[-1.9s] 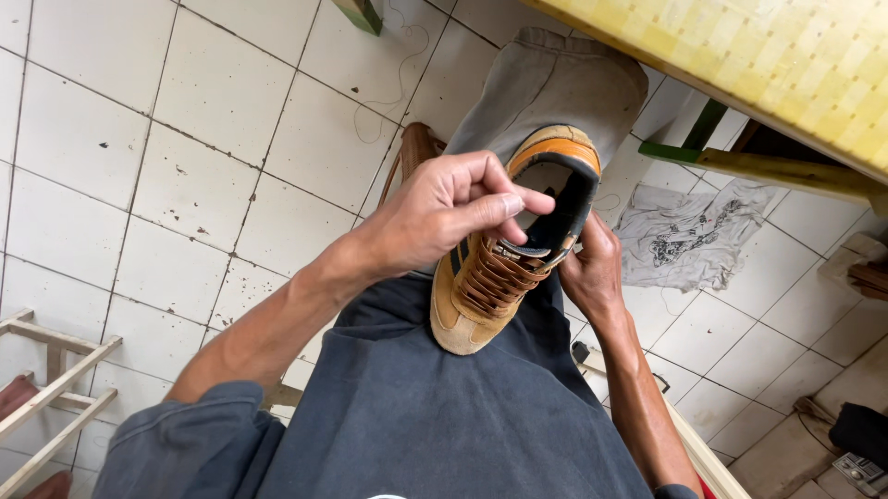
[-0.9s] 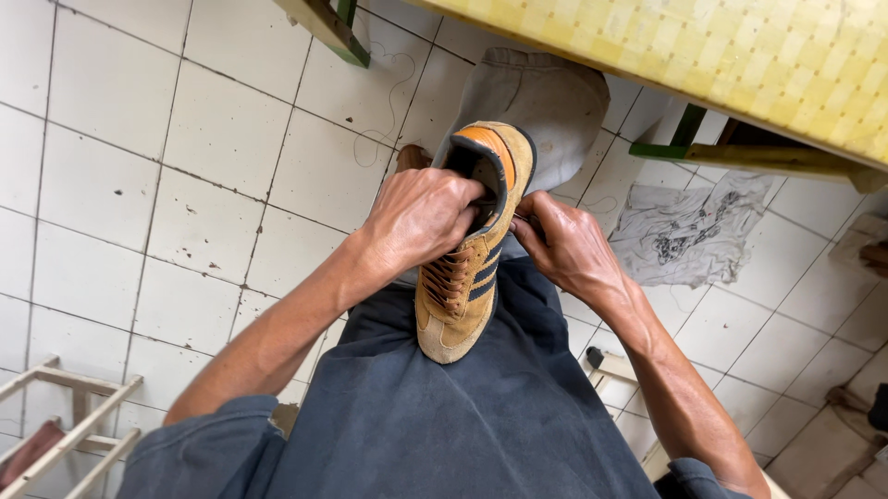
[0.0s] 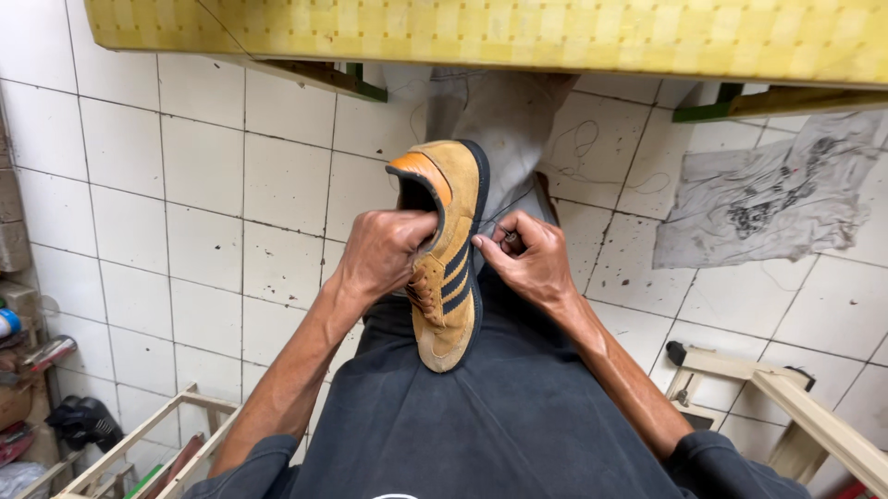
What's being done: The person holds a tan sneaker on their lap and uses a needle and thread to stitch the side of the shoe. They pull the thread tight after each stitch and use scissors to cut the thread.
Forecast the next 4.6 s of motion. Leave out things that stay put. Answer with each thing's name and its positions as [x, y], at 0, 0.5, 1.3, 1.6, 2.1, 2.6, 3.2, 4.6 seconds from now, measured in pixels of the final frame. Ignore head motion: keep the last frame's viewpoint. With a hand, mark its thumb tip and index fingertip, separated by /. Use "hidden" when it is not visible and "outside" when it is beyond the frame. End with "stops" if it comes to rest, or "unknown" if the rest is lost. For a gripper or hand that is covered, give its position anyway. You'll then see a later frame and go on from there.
tan sneaker with black stripes: [450, 255] [494, 239] [471, 216] [472, 216] [472, 214] [472, 215] [473, 215] [481, 213]
stitching awl needle: [505, 240] [558, 218] [512, 168] [528, 165] [526, 170] [526, 167] [520, 168] hidden
thin dark thread: [493, 215] [547, 204] [482, 163] [493, 170] [497, 174] [497, 177] [492, 175] [590, 201]
left hand: [442, 227]/[432, 245] [480, 183]/[486, 194] [433, 146]/[443, 150] [438, 151]/[447, 151] [445, 156]/[448, 158] [447, 159]/[450, 162] [445, 159]/[455, 156] [447, 164]/[468, 156]
right hand: [477, 237]/[495, 241] [567, 227]/[550, 234] [520, 178]/[514, 164] [505, 177]/[512, 154] [520, 175]/[536, 183] [513, 185]/[511, 182] [505, 178]/[516, 180] outside

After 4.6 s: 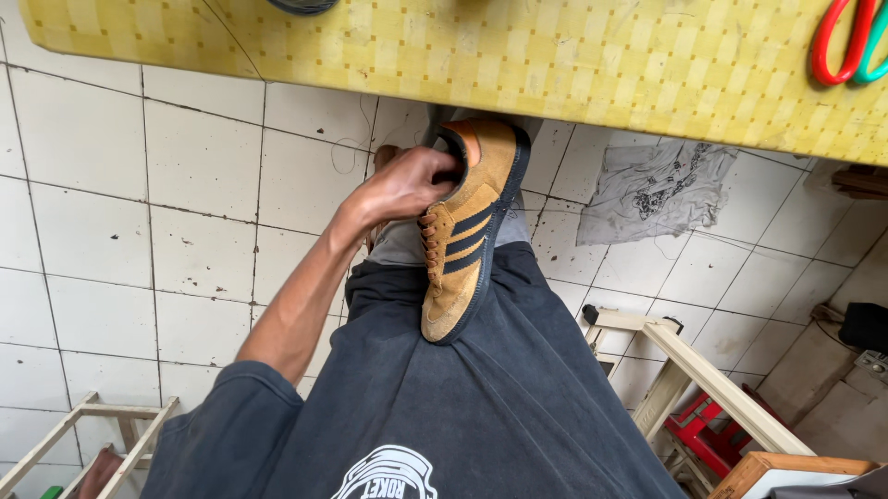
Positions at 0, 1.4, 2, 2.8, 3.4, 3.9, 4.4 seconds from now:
tan sneaker with black stripes: [469, 227] [462, 226] [456, 221] [456, 221] [456, 221] [462, 190] [446, 219]
scissors with red and green handles: [857, 35] [857, 35] [857, 35] [857, 35] [857, 35] [857, 35] outside
stitching awl needle: hidden [537, 198] [528, 195] [503, 192] [539, 236] [508, 244] [878, 20]
thin dark thread: [555, 211] [507, 202] hidden hidden hidden [485, 230] [442, 216]
left hand: [450, 189]/[467, 180] [445, 167]/[446, 179] [387, 104]/[392, 126] [412, 125]/[413, 122] [429, 213]/[430, 206] [479, 219]/[486, 221] [442, 217]/[435, 210]
right hand: [826, 259]/[830, 241] [519, 200]/[515, 200] [502, 190]/[512, 192] [497, 184]/[491, 188] [512, 227]/[520, 203] [491, 243]/[490, 236] [835, 21]/[866, 11]

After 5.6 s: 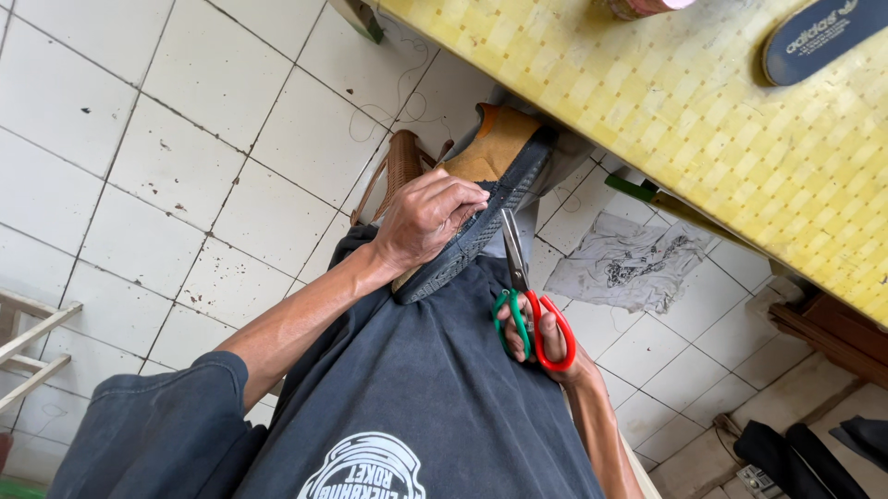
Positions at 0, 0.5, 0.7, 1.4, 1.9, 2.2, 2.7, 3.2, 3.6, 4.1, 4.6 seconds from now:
tan sneaker with black stripes: [479, 198] [482, 200] [480, 201] [480, 215] [488, 246] [487, 255] [473, 258] [466, 250] [468, 258] stops
scissors with red and green handles: [524, 294] [519, 277] [517, 277] [510, 298] [806, 225] [824, 175] [804, 223] stops
stitching awl needle: hidden hidden hidden hidden hidden [863, 190] [690, 201] [565, 209] [567, 223] [583, 279] [530, 268]
left hand: [488, 202]/[484, 205] [490, 199]/[487, 204] [489, 200]/[486, 205] [489, 218]/[486, 222] [490, 277]/[482, 273] [498, 295]/[487, 291] [328, 167]/[328, 169] [301, 217]/[306, 199] [428, 210]/[425, 197] [509, 259]/[506, 250] [504, 254]/[501, 245]
right hand: [549, 307]/[493, 308] [544, 291]/[491, 300] [543, 287]/[488, 303] [532, 299]/[485, 305] [775, 227]/[795, 234] [832, 175]/[849, 174] [551, 219]/[561, 194] [541, 206]/[552, 180] [543, 217]/[553, 190] [583, 278]/[587, 253] [529, 284]/[530, 259]

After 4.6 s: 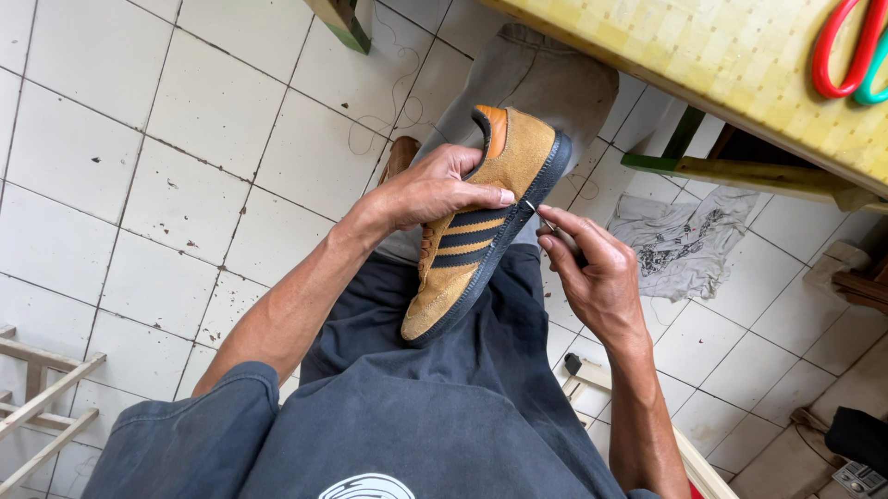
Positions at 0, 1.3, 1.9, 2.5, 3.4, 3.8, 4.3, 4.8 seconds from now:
tan sneaker with black stripes: [479, 226] [490, 225] [495, 220] [494, 222] [490, 239] [486, 233] stops
stitching awl needle: [542, 218] [543, 211] [544, 203] [557, 210] [571, 213] [569, 212] [547, 213] [550, 208]
left hand: [509, 202]/[505, 195] [514, 210]/[504, 208] [519, 203]/[493, 199] [521, 203]/[493, 198] [494, 160]/[508, 165] [471, 164]/[460, 154] [454, 139]/[467, 159] [503, 181]/[524, 180]
right hand: [545, 237]/[541, 206] [549, 231]/[549, 220] [559, 208]/[553, 213] [551, 205]/[552, 209] [554, 211]/[556, 204] [550, 213]/[554, 203] [532, 221]/[545, 210] [536, 219]/[548, 200]

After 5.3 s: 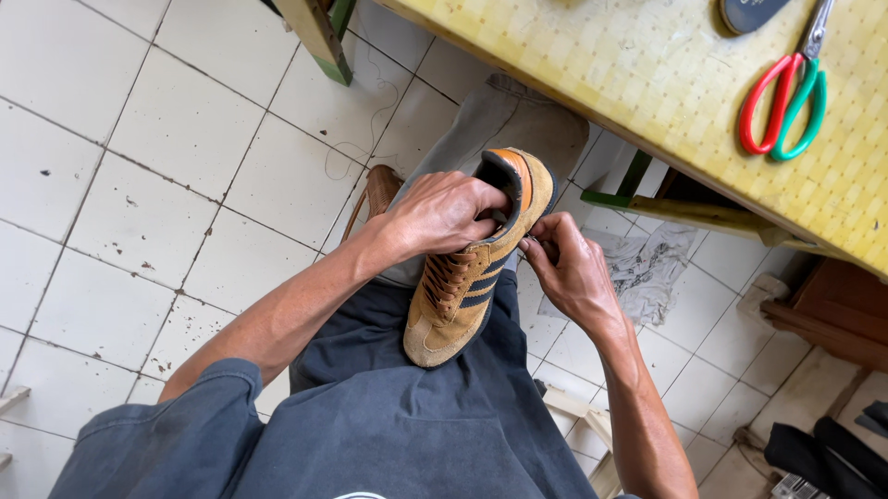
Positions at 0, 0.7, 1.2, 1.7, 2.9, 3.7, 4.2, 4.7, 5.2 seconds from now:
tan sneaker with black stripes: [475, 258] [468, 252] [452, 243] [468, 263] [463, 254] stops
stitching awl needle: [536, 240] [536, 239] [515, 228] [564, 255] [520, 259] [545, 258] [520, 253] [516, 261] [510, 254]
thin dark thread: hidden hidden hidden [549, 251] [512, 244] [524, 237] [512, 239] stops
left hand: [487, 215]/[504, 220] [479, 212]/[478, 196] [470, 157]/[461, 181] [504, 218]/[468, 250] [507, 198]/[464, 204] [505, 194]/[469, 201] stops
right hand: [526, 245]/[536, 236] [511, 237]/[527, 238] [499, 230]/[507, 238] [580, 254]/[558, 270] [524, 269]/[525, 262] [552, 271]/[556, 265] [525, 259]/[527, 252] [523, 270]/[525, 263] [516, 259]/[516, 253]

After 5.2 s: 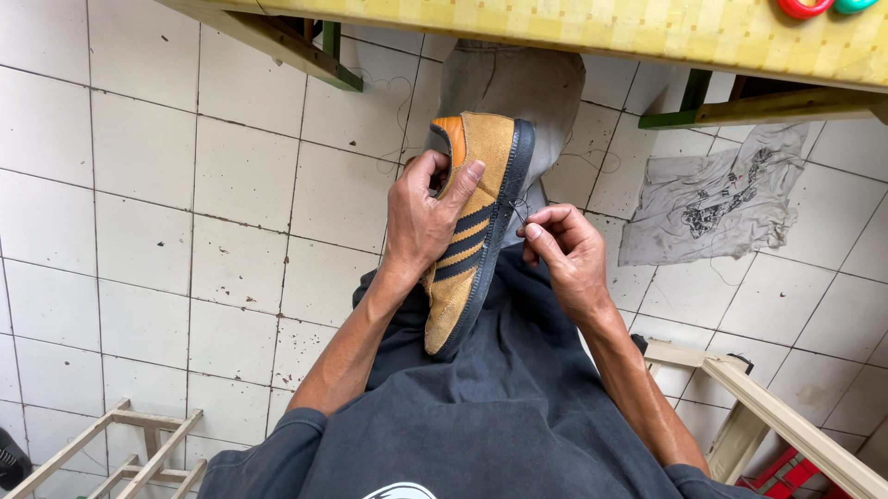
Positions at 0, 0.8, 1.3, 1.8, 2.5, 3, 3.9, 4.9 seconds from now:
tan sneaker with black stripes: [473, 233] [474, 234] [473, 232] [473, 231] [471, 239] [464, 235] [444, 216] [440, 195]
stitching awl needle: [524, 223] [526, 219] [750, 219] hidden hidden hidden hidden hidden
thin dark thread: [516, 208] [519, 206] [578, 199] [517, 219] [505, 218] [522, 218] hidden hidden
left hand: [480, 164]/[456, 180] [480, 163]/[457, 179] [473, 167]/[448, 187] [474, 165]/[448, 186] [475, 170]/[445, 188] [424, 157]/[421, 184] [394, 87]/[392, 107] [416, 118]/[429, 114]
right hand: [532, 227]/[532, 220] [535, 227]/[536, 221] [782, 199]/[803, 206] [651, 386]/[641, 392] [541, 215]/[514, 213] [540, 230]/[536, 232] [487, 146]/[505, 153] [477, 147]/[495, 142]

